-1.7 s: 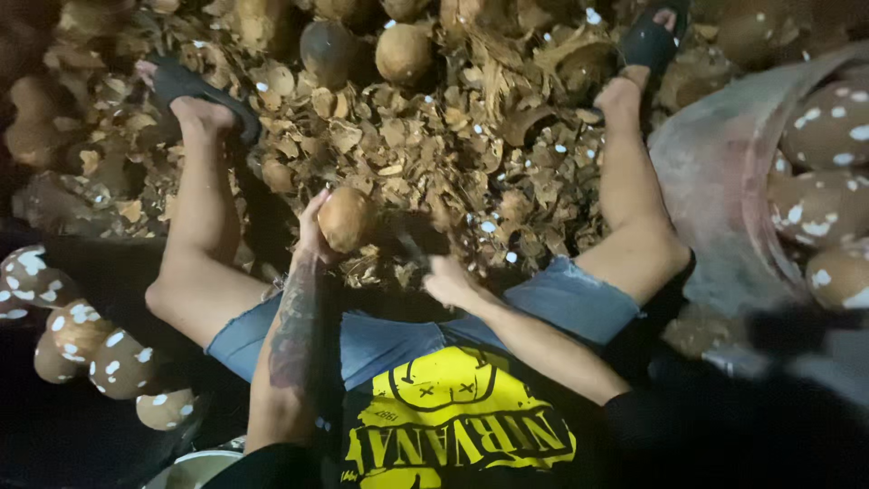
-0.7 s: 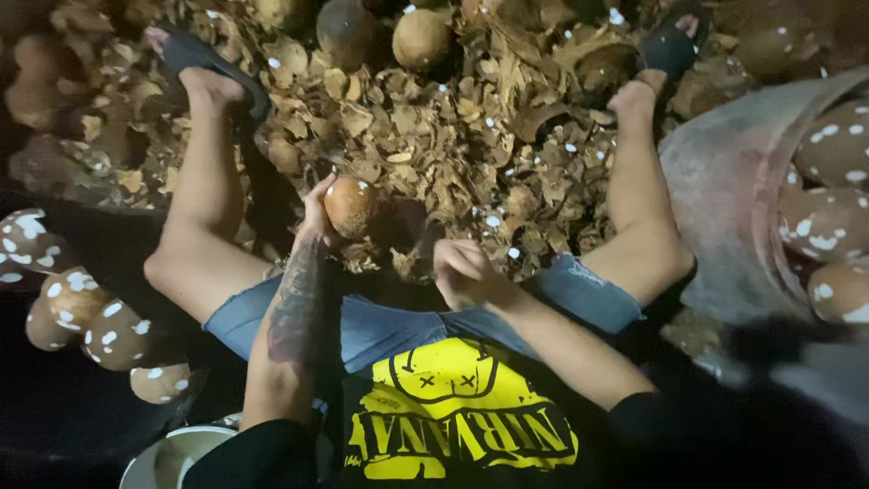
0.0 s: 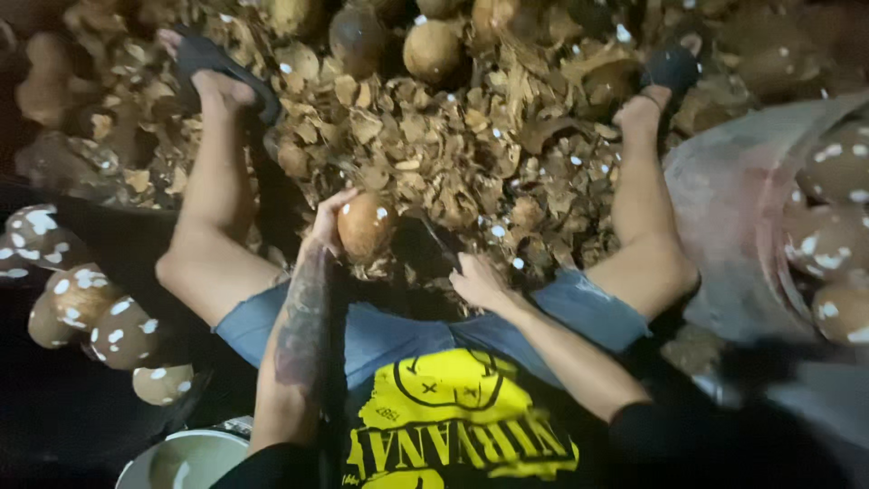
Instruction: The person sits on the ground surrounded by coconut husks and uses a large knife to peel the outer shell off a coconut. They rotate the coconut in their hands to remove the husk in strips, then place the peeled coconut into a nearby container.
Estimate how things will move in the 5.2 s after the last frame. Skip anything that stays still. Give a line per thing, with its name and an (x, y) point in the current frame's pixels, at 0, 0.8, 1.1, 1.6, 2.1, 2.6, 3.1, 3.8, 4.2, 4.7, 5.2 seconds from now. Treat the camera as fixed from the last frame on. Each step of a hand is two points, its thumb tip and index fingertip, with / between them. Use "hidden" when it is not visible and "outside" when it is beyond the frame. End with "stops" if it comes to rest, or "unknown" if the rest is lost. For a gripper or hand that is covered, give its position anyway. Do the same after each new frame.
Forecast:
smooth brown coconut with white spots: (365, 224) (351, 193) (353, 191) (351, 198) (358, 198) (354, 200) (356, 204) (357, 210) stops
large dark curved knife: (440, 242) (443, 209) (406, 236) (399, 236) (433, 251) (497, 286) (487, 281) (420, 243) (478, 319) (490, 289) (497, 233)
left hand: (357, 187)/(370, 197) (321, 176)/(335, 169) (339, 184)/(334, 163) (320, 180)/(341, 180) (340, 174)/(356, 178) (340, 170)/(360, 179) (339, 173)/(363, 180) (332, 180)/(359, 182) (343, 181)/(367, 193) (339, 179)/(364, 188) (338, 185)/(355, 183)
right hand: (450, 271)/(458, 268) (433, 255)/(435, 282) (407, 283)/(411, 281) (409, 282)/(418, 288) (432, 275)/(426, 273) (424, 288)/(430, 288) (442, 285)/(444, 297) (435, 289)/(436, 288) (437, 285)/(468, 294) (447, 291)/(441, 291) (449, 286)/(448, 298)

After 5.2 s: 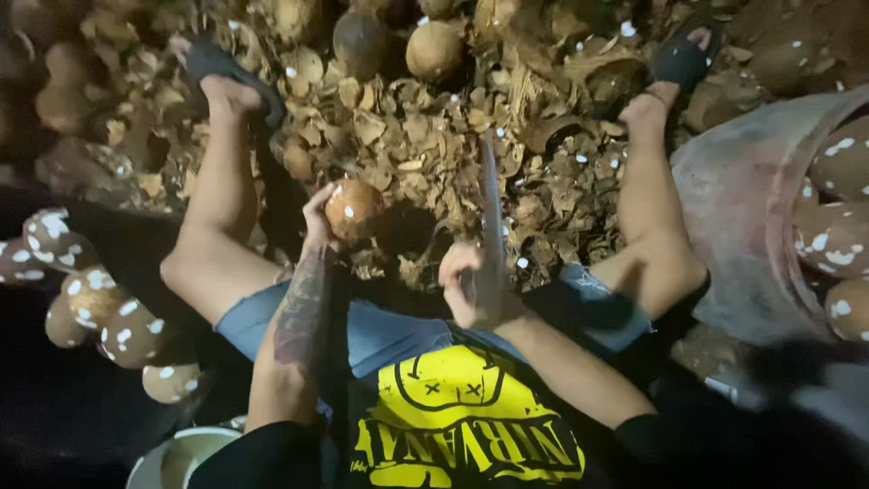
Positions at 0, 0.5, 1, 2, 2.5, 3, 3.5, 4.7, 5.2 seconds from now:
smooth brown coconut with white spots: (353, 209) (343, 200) (330, 191) (358, 208) (349, 198) (365, 203) (369, 198) (357, 198) (356, 207)
large dark curved knife: (492, 224) (453, 179) (441, 230) (414, 240) (367, 230) (396, 237) (459, 303) (402, 231) (446, 274)
left hand: (334, 185)/(352, 181) (323, 183)/(336, 185) (286, 175)/(323, 164) (339, 194)/(361, 174) (327, 174)/(347, 177) (341, 177)/(361, 180) (353, 174)/(370, 179) (337, 175)/(357, 176) (339, 182)/(362, 185)
right hand: (445, 280)/(445, 292) (436, 256)/(446, 287) (436, 261)/(446, 286) (431, 285)/(437, 295) (401, 296)/(407, 274) (414, 295)/(420, 292) (435, 295)/(438, 284) (430, 284)/(431, 282) (422, 281)/(424, 282)

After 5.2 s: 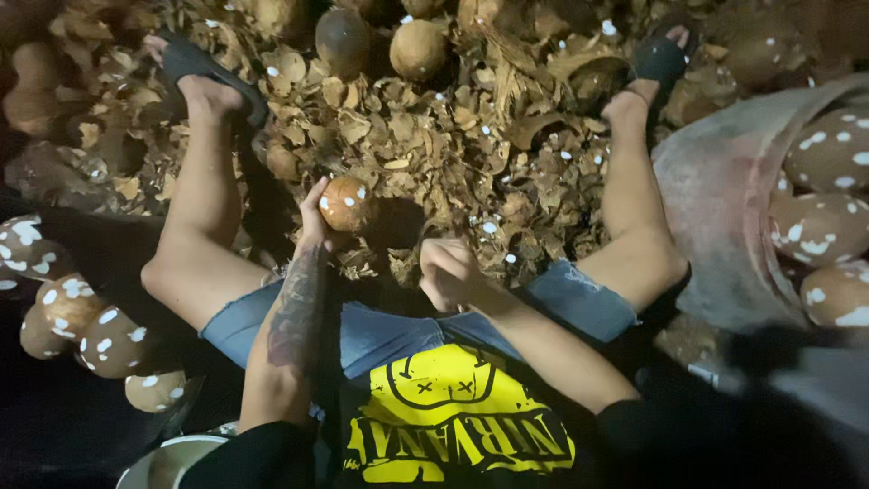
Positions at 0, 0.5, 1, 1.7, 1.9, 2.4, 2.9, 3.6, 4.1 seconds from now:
smooth brown coconut with white spots: (346, 204) (352, 194) (340, 187) (342, 201) (340, 196) stops
large dark curved knife: (437, 272) (524, 288) (446, 223) (499, 253) (386, 227) (380, 237) (474, 234) (390, 266) (456, 297)
left hand: (329, 178)/(352, 181) (339, 178)/(347, 175) (306, 164)/(335, 163) (315, 183)/(335, 175) (320, 182)/(340, 168) (310, 181)/(333, 176) (313, 172)/(339, 176) stops
right hand: (413, 278)/(415, 279) (431, 292)/(434, 300) (427, 256)/(426, 263) (426, 281)/(426, 288) (407, 286)/(421, 302) (402, 296)/(408, 282) (429, 278)/(432, 289) (406, 298)/(410, 280) (419, 275)/(424, 279)

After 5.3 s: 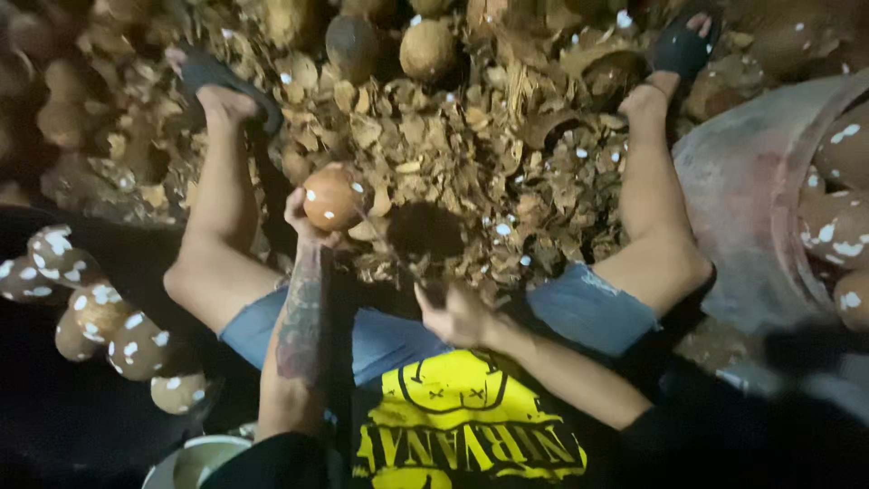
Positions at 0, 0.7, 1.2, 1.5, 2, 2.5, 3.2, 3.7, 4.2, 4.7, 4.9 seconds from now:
smooth brown coconut with white spots: (334, 198) (347, 204) (351, 205) (345, 196) (355, 214) (359, 211) (353, 207) (357, 204) (354, 203) (356, 203) (361, 206)
large dark curved knife: (390, 249) (412, 221) (401, 227) (421, 228) (421, 238) (422, 237) (415, 224) (403, 229) (421, 224) (445, 233) (422, 213)
left hand: (303, 181)/(327, 173) (313, 184)/(343, 181) (324, 186)/(349, 184) (313, 182)/(338, 174) (323, 194)/(346, 188) (335, 195)/(358, 183) (325, 179)/(357, 181) (334, 183)/(355, 183) (313, 187)/(343, 183) (328, 183)/(352, 183) (337, 179)/(362, 183)
right hand: (422, 320)/(435, 319) (425, 300)/(433, 299) (411, 285)/(424, 285) (422, 270)/(431, 274) (426, 277)/(429, 283) (429, 281)/(439, 292) (435, 275)/(439, 261) (427, 277)/(437, 275) (443, 271)/(444, 268) (447, 272)/(454, 280) (430, 273)/(440, 269)

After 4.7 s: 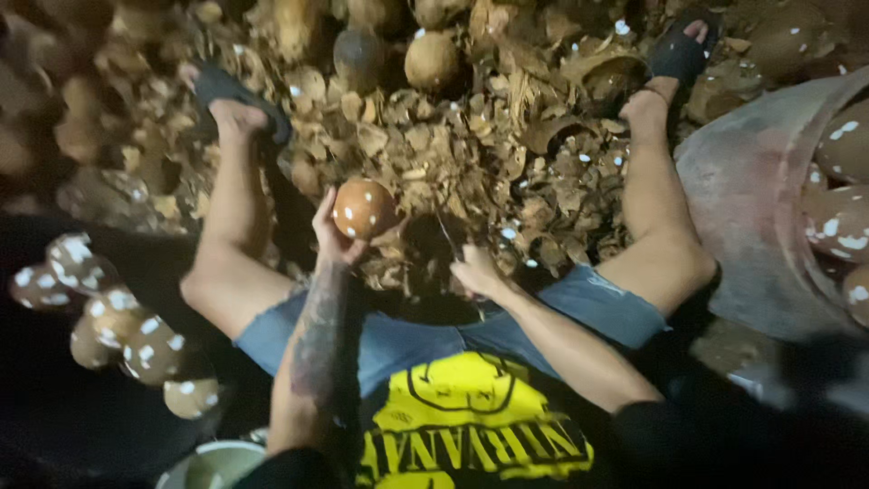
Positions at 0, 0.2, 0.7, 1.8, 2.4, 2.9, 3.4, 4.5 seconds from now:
smooth brown coconut with white spots: (363, 209) (367, 213) (368, 212) (357, 210) (369, 225) (364, 209) (152, 241) (43, 281)
large dark curved knife: (449, 239) (427, 219) (443, 196) (453, 190) (471, 187) (471, 197) stops
left hand: (336, 190)/(358, 191) (345, 186)/(369, 190) (338, 191)/(359, 193) (328, 192)/(350, 197) (349, 197)/(371, 205) (342, 184)/(363, 188) (88, 256)/(96, 260) outside/(6, 258)
right hand: (451, 277)/(458, 286) (435, 278)/(444, 274) (449, 268)/(457, 266) (452, 238)/(460, 227) (465, 223)/(483, 205) (359, 218)/(382, 196) (155, 247)/(135, 215) (60, 250)/(50, 272)

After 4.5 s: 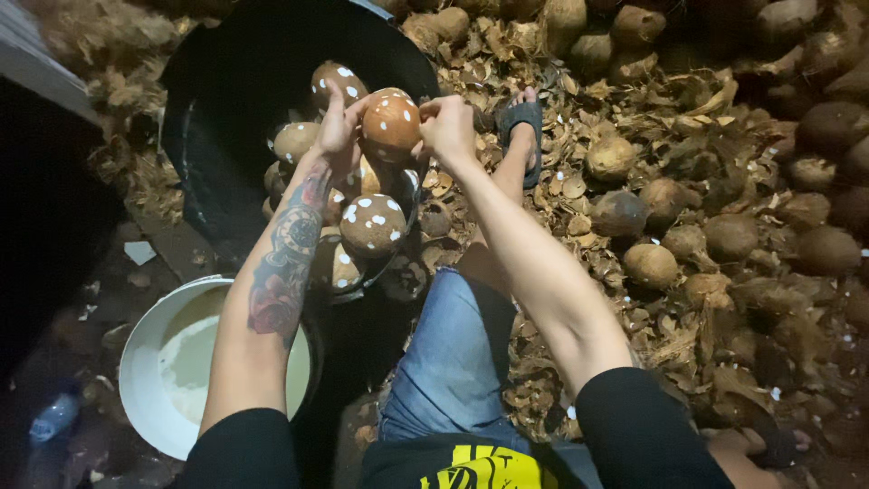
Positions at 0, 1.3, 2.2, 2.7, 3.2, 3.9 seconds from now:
large dark curved knife: (601, 367) (601, 367) (601, 367) (601, 367) (586, 359) (590, 394)
tan fibrous coconut: (650, 265) (650, 265) (648, 272) (566, 321) (559, 304) (551, 304)
left hand: (327, 80)/(399, 93) (597, 193)/(600, 224) (568, 226)/(560, 255) (584, 286)/(579, 312) (566, 269)/(578, 282) (554, 266)/(565, 281)
right hand: (430, 128)/(406, 128) (647, 301)/(651, 297) (638, 251)/(674, 280) (540, 342)/(565, 315) (553, 370)/(580, 377) (578, 380)/(581, 385)

